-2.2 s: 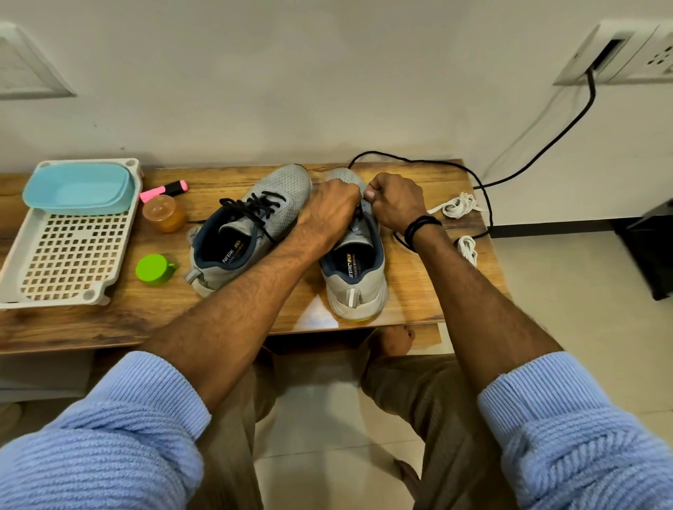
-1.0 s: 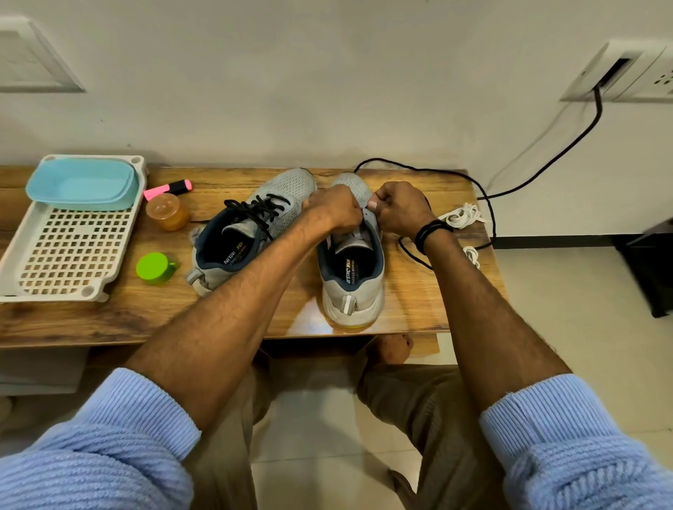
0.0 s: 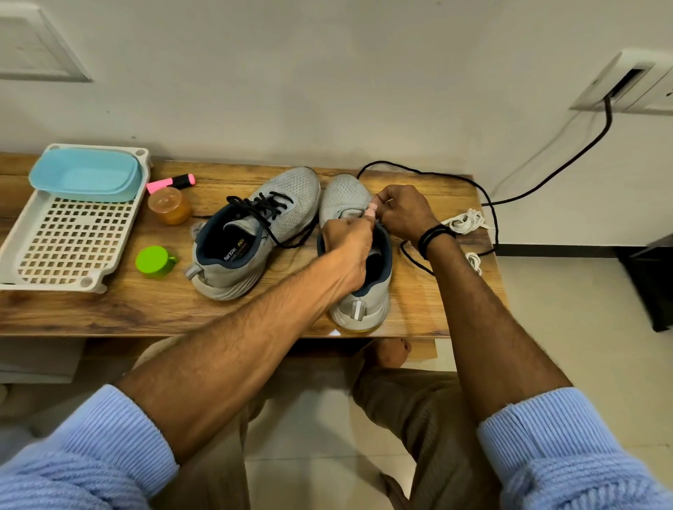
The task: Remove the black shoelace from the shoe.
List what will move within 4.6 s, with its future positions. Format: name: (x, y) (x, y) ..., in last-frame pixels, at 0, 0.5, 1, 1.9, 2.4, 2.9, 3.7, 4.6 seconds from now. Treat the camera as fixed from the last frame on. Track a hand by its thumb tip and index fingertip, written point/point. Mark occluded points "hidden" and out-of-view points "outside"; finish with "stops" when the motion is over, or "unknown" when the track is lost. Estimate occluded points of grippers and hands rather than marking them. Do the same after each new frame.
grey sneaker: (360, 258) (356, 256) (354, 255) (352, 253) (352, 250) (339, 251) stops
black shoelace: (456, 177) (452, 176) (452, 175) (452, 176) (455, 176) (453, 176) (460, 174) (420, 171)
left hand: (373, 209)/(372, 228) (383, 217)/(375, 223) (377, 223)/(368, 224) (372, 217)/(372, 220) (377, 218)/(372, 217) (358, 215)/(353, 213) (354, 222)/(356, 223) (380, 179)/(383, 171)
right hand: (373, 205)/(374, 208) (375, 203)/(376, 209) (376, 204)/(375, 210) (377, 206)/(380, 218) (378, 210)/(378, 212) (359, 202)/(365, 205) (388, 187)/(390, 203) (385, 162)/(382, 196)

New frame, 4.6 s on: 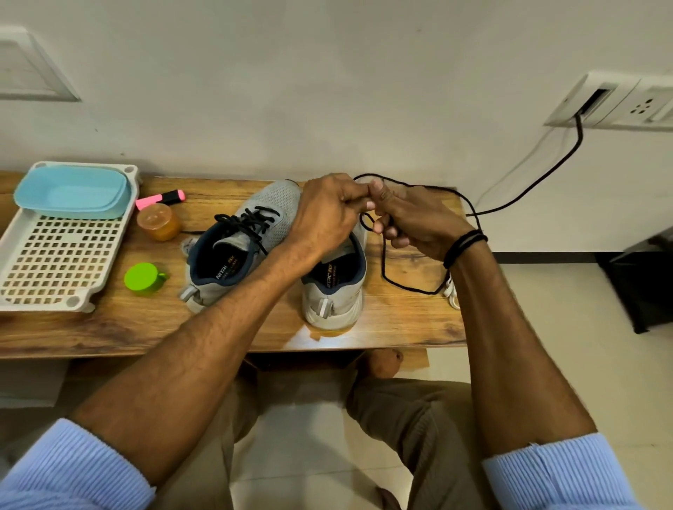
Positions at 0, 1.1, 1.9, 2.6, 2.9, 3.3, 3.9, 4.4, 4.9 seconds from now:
black shoelace: (405, 186) (401, 213) (343, 191) (330, 160) (322, 156) (325, 149) (315, 128) (311, 141) (350, 193)
left hand: (368, 194)/(370, 187) (358, 166)/(360, 197) (312, 223)/(353, 218) (325, 197)/(345, 147) (320, 196)/(325, 134) (312, 141)/(314, 117) (298, 125)/(311, 119) (311, 127)/(329, 116) (357, 156)/(370, 217)
right hand: (372, 179)/(370, 211) (357, 161)/(353, 183) (351, 159)/(352, 192) (347, 186)/(347, 216) (364, 203)/(363, 218) (391, 182)/(391, 206) (452, 134)/(444, 161) (362, 193)/(360, 204) (388, 144)/(376, 166)

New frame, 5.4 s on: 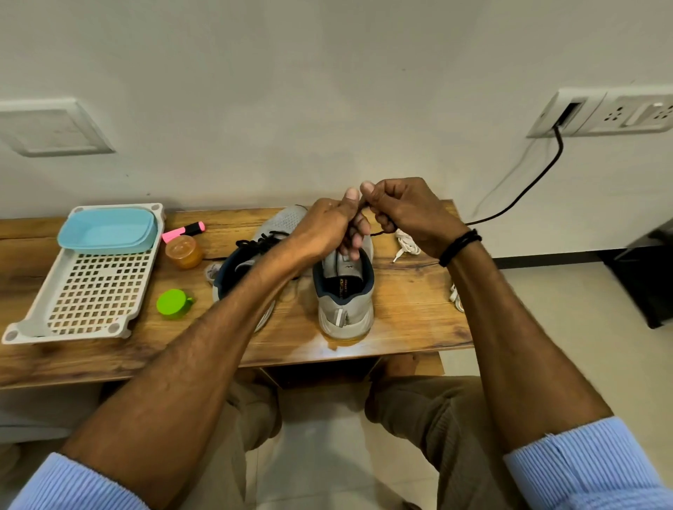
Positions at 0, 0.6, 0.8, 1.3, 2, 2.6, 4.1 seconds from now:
black shoelace: (354, 219) (354, 201) (367, 214) (303, 172) (332, 196) stops
left hand: (355, 184)/(367, 225) (348, 171)/(339, 184) (366, 181)/(340, 202) (310, 163)/(328, 164) (341, 175)/(352, 205) (328, 167)/(313, 199) (318, 159)/(320, 203)
right hand: (363, 186)/(363, 209) (390, 177)/(384, 184) (403, 164)/(394, 167) (328, 218)/(327, 227) (348, 187)/(349, 210) (343, 194)/(334, 197) (346, 207)/(330, 196)

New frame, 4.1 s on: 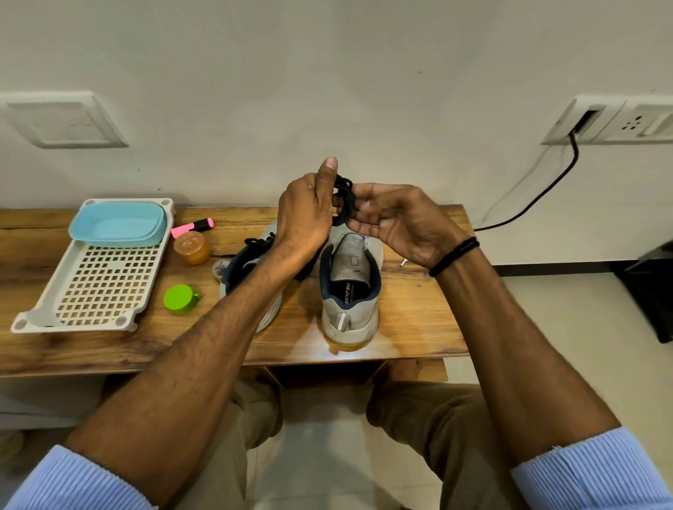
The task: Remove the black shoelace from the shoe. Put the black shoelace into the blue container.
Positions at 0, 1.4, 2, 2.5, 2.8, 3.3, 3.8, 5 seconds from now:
grey sneaker: (350, 282) (350, 282) (350, 282) (348, 278) (368, 277) (394, 272) (396, 272) (398, 264)
grey sneaker: (252, 268) (252, 268) (252, 268) (262, 275) (288, 277) (299, 272) (300, 271) (305, 271)
black shoelace: (344, 200) (241, 220) stops
left hand: (331, 160)/(332, 204) (222, 205)/(225, 211) (212, 206)/(212, 210) (275, 257)/(264, 256) (286, 290)/(279, 261) (293, 280)/(286, 267) (289, 281)/(288, 265) (293, 278)/(289, 260)
right hand: (358, 209)/(342, 197) (247, 212)/(253, 212) (261, 193)/(262, 197) (320, 247)/(345, 259) (353, 252)/(376, 263) (382, 247)/(406, 245) (359, 268)/(389, 254) (372, 242)/(389, 227)

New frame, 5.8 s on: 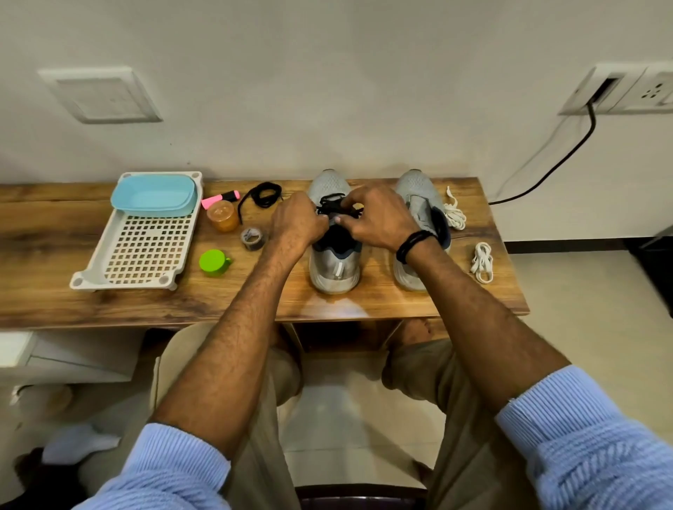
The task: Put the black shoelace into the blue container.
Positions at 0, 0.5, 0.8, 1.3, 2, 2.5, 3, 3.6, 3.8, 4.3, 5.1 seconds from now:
black shoelace: (334, 206) (341, 199) (334, 194) (336, 204) (344, 208) (328, 201) (344, 210) (338, 199) (348, 208) (348, 208) (284, 223)
left hand: (324, 216)/(311, 210) (320, 201)/(322, 203) (301, 188)/(304, 192) (273, 185)/(259, 191) (336, 214)/(341, 206) (294, 195)/(294, 197) (342, 211)/(337, 199) (326, 201)/(308, 174) (338, 220)/(338, 203) (337, 216)/(337, 207) (341, 209)/(344, 198)
right hand: (338, 217)/(342, 210) (359, 193)/(359, 202) (391, 189)/(384, 189) (417, 172)/(432, 172) (338, 217)/(358, 214) (355, 213)/(363, 213) (350, 217)/(353, 212) (360, 214)/(360, 212) (358, 214)/(359, 211) (357, 213)/(357, 212) (350, 212)/(362, 205)

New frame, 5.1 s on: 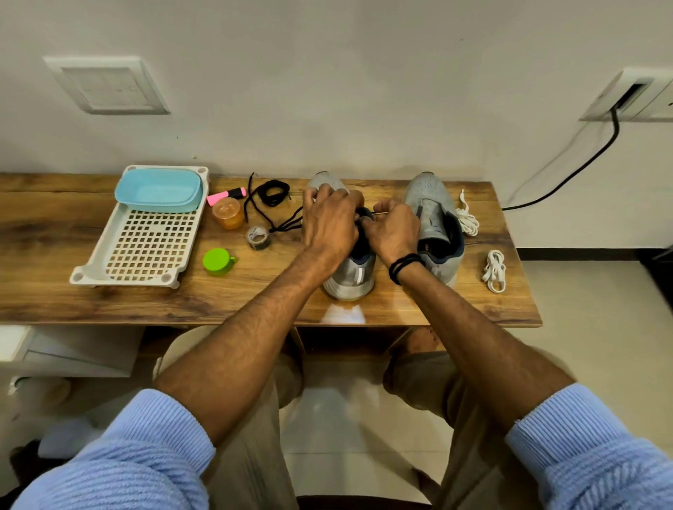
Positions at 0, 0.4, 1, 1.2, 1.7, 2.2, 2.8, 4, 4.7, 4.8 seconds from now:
black shoelace: (291, 223) (288, 224) (289, 221) (289, 221) (281, 229) (280, 228) (324, 207) (342, 201) stops
left hand: (351, 212)/(355, 200) (352, 215)/(349, 209) (350, 219)/(350, 219) (349, 221)/(349, 222) (340, 212)/(351, 204) (344, 215)/(331, 216) (287, 181)/(262, 168) (311, 209)/(312, 213) (311, 205)/(308, 208) (308, 206)/(308, 209)
right hand: (360, 215)/(373, 208) (364, 216)/(374, 208) (361, 220)/(364, 224) (363, 221)/(367, 235) (362, 222)/(369, 213) (358, 220)/(354, 221) (360, 219)/(369, 205) (380, 198)/(372, 204) (392, 204)/(384, 205) (393, 203)/(389, 199)

